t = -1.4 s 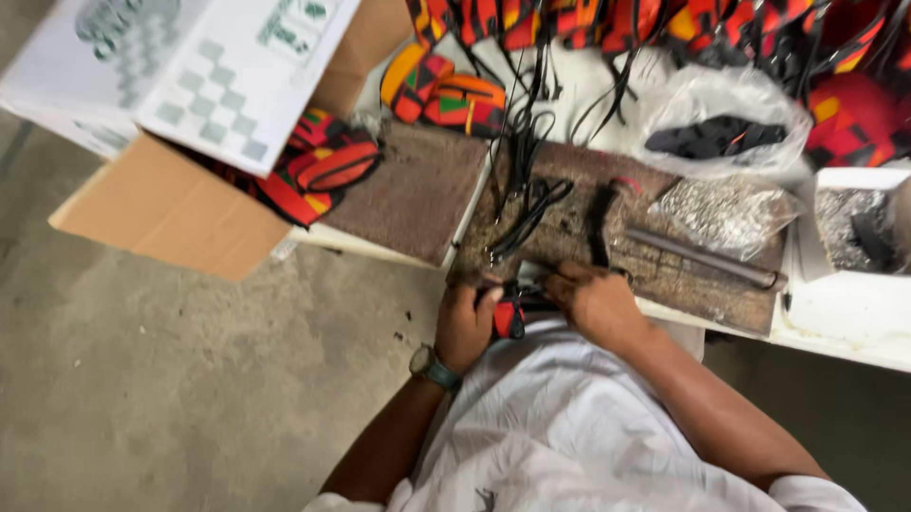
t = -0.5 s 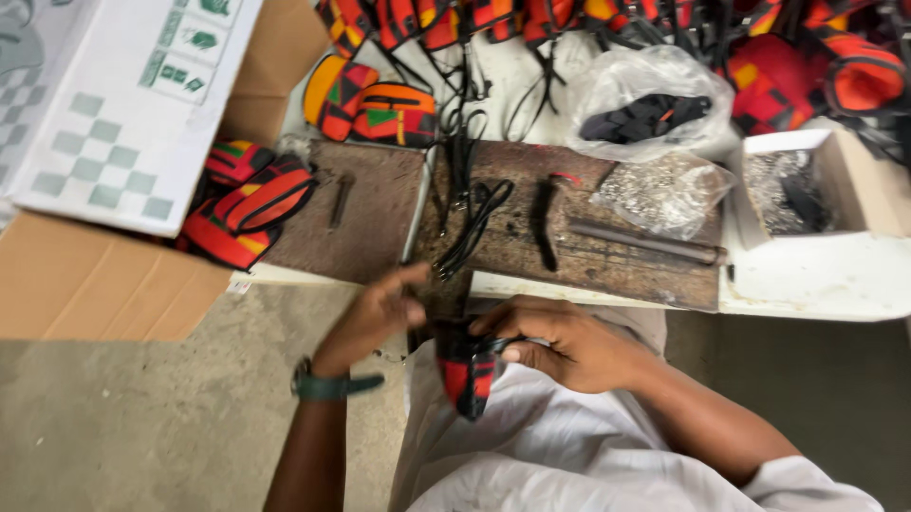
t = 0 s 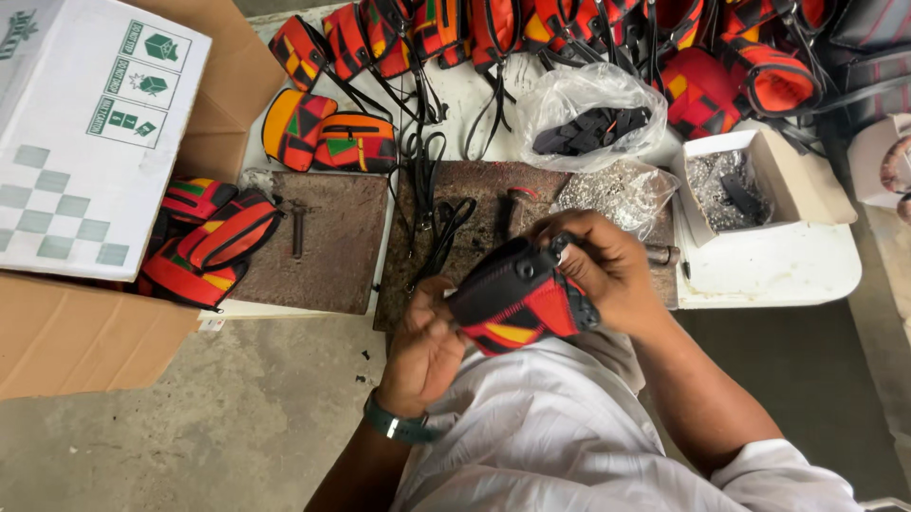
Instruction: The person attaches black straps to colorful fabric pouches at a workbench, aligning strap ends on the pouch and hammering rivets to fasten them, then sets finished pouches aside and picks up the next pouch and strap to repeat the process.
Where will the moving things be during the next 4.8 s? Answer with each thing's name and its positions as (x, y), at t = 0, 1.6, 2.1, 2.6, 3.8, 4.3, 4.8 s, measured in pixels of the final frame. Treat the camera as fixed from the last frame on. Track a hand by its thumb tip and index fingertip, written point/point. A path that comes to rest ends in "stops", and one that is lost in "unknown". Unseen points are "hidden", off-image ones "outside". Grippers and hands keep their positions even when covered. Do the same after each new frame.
red patterned pouch with wrist strap: (518, 299) (668, 216) outside hidden hidden hidden hidden
bundle of black straps: (420, 178) (420, 178) (420, 178) (424, 159) (562, 121) (557, 131) (520, 160)
small bunch of black looped straps: (444, 239) (444, 239) (444, 239) (444, 239) (444, 239) (445, 233) (428, 220)
left hand: (434, 327)/(455, 274) (442, 277)/(434, 251) (421, 288)/(406, 271) (445, 182)/(419, 186) (444, 162)/(433, 155) (462, 229)/(440, 227) (458, 231)/(438, 224)
right hand: (550, 253)/(543, 245) (719, 252)/(706, 231) (771, 8)/outside unknown

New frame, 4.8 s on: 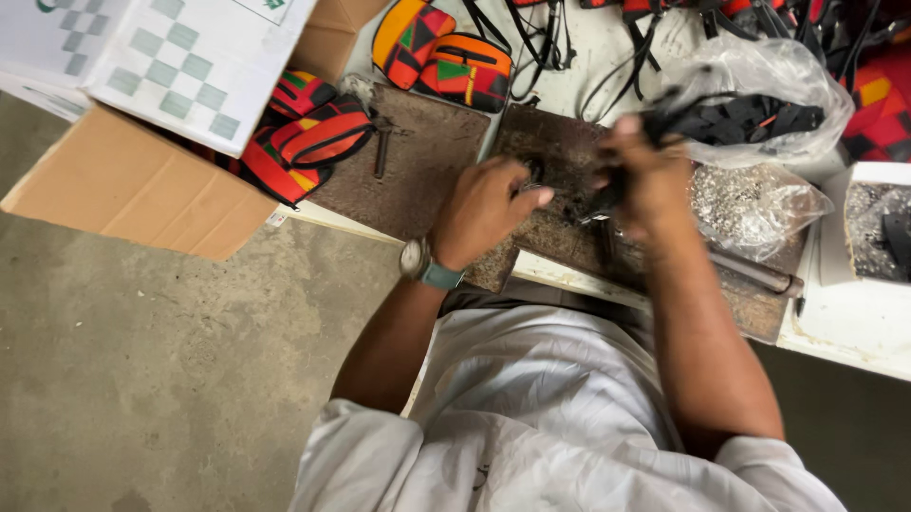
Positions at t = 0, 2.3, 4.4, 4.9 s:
bundle of black straps: (648, 139) (646, 185) (457, 180) (455, 95)
large white and brown cardboard box: (171, 107) (212, 90) hidden (215, 92)
left hand: (540, 199)/(521, 185) (145, 35)/(99, 19) unknown
right hand: (625, 118)/(622, 134) (628, 156)/(628, 171) (474, 206)/(461, 158) (483, 121)/(462, 44)

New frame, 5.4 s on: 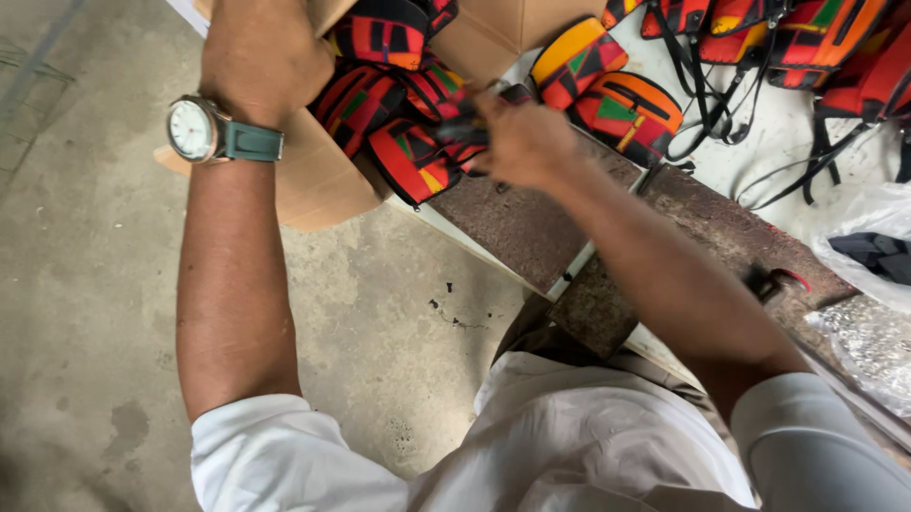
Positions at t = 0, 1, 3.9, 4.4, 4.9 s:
bundle of black straps: (467, 134) (462, 142) (607, 233) (709, 255) (623, 209)
large white and brown cardboard box: (342, 85) (359, 95) hidden hidden (397, 44)
red patterned zip pouch: (498, 114) (563, 132) stops
red patterned pouch with orange band: (414, 161) (447, 145) (467, 173) stops
red and green patterned pouch: (436, 91) (473, 90) (476, 113) stops
left hand: (305, 48)/(311, 9) (278, 51)/(258, 9) unknown
right hand: (479, 166)/(481, 82) (453, 189)/(495, 134) (582, 209)/(559, 202) (695, 189)/(675, 183) (657, 174)/(657, 153)

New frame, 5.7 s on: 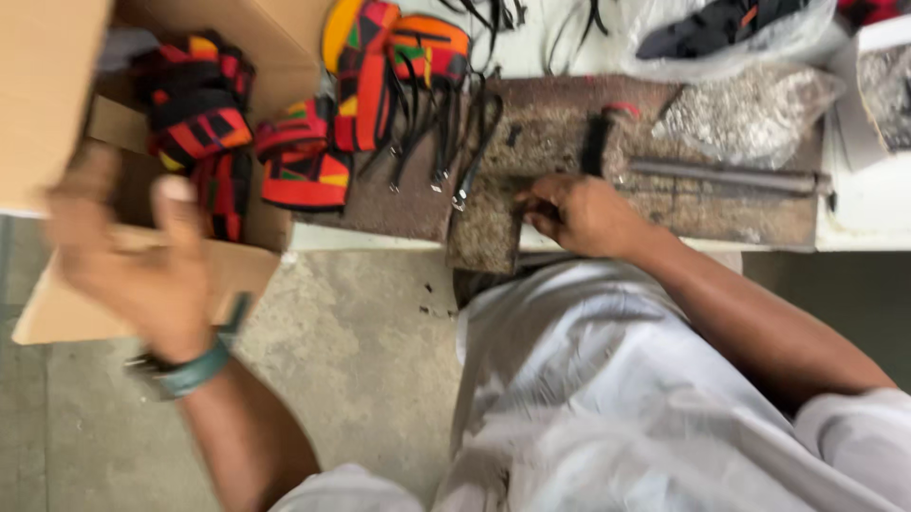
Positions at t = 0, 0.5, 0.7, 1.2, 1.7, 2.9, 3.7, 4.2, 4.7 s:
single black strap with metal clip: (478, 146) (478, 146) (478, 146) (478, 146) (483, 132) (505, 200) stops
red patterned zip pouch: (364, 102) (364, 102) (364, 102) (364, 102) (364, 102) (370, 82) (568, 128) (609, 165) (596, 183)
left hand: (199, 200)/(147, 177) (440, 393)/(437, 395) (436, 374)/(433, 374) (499, 237)/(496, 230) (473, 178)/(458, 177) (388, 102)/(361, 89) (513, 121)/(502, 127) (568, 181)/(540, 130) (561, 165)/(547, 143)
right hand: (535, 222)/(529, 206) (549, 196)/(537, 177) (558, 180)/(545, 158) (571, 215)/(553, 193) (648, 218)/(643, 193) (656, 200)/(649, 183) (525, 209)/(544, 167) (558, 179)/(537, 173) (707, 113)/(716, 109)

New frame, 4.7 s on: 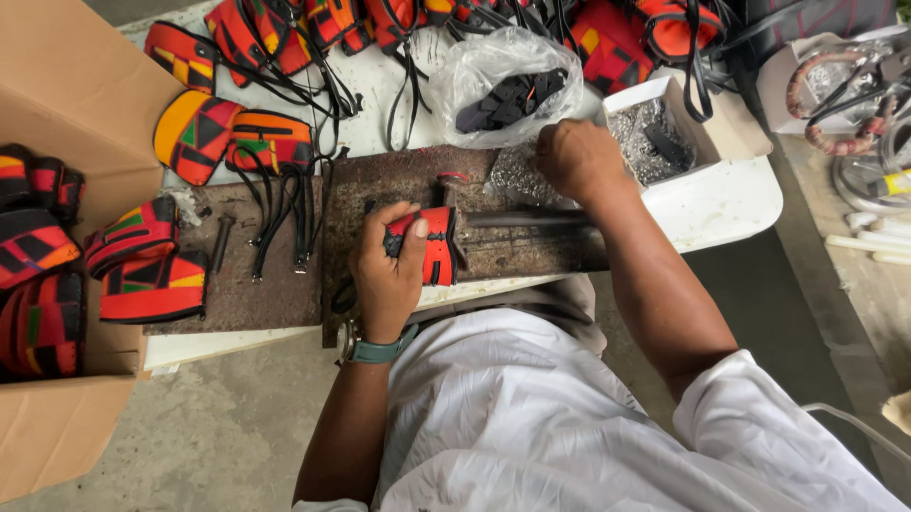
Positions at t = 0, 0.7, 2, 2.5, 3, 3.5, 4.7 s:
red patterned zip pouch: (424, 245) (444, 212) (538, 73) (427, 164) (408, 233) (440, 199) (445, 205)
left hand: (421, 223)/(405, 206) (427, 200)/(412, 183) (652, 87)/(659, 80) (450, 137)/(429, 119) (396, 216)/(386, 202) (435, 176)/(420, 161) (419, 186)/(405, 178)
right hand: (537, 158)/(544, 154) (530, 152)/(526, 149) (626, 117)/(598, 108) (535, 184)/(524, 175) (521, 194)/(516, 192) (476, 195)/(493, 177) (445, 225)/(469, 201)

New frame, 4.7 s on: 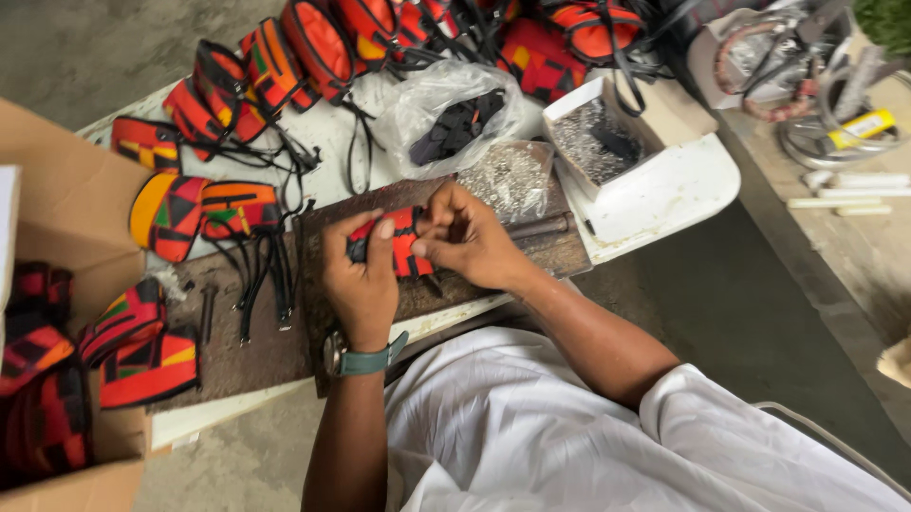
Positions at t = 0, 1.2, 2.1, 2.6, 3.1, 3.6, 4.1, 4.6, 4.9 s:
red patterned zip pouch: (399, 242) (383, 243) (372, 248) (369, 249) (363, 240) (360, 245) (376, 243) (364, 228) (364, 233)
left hand: (387, 220)/(373, 215) (392, 247)/(368, 218) (359, 249)/(336, 228) (354, 250)/(331, 230) (328, 226)/(303, 215) (325, 238)/(303, 231) (359, 244)/(335, 231) (337, 202)/(316, 199) (338, 201)/(323, 193)
right hand: (423, 251)/(441, 225) (410, 256)/(420, 233) (642, 103)/(645, 68) (629, 41)/(637, 16) outside outside outside outside outside

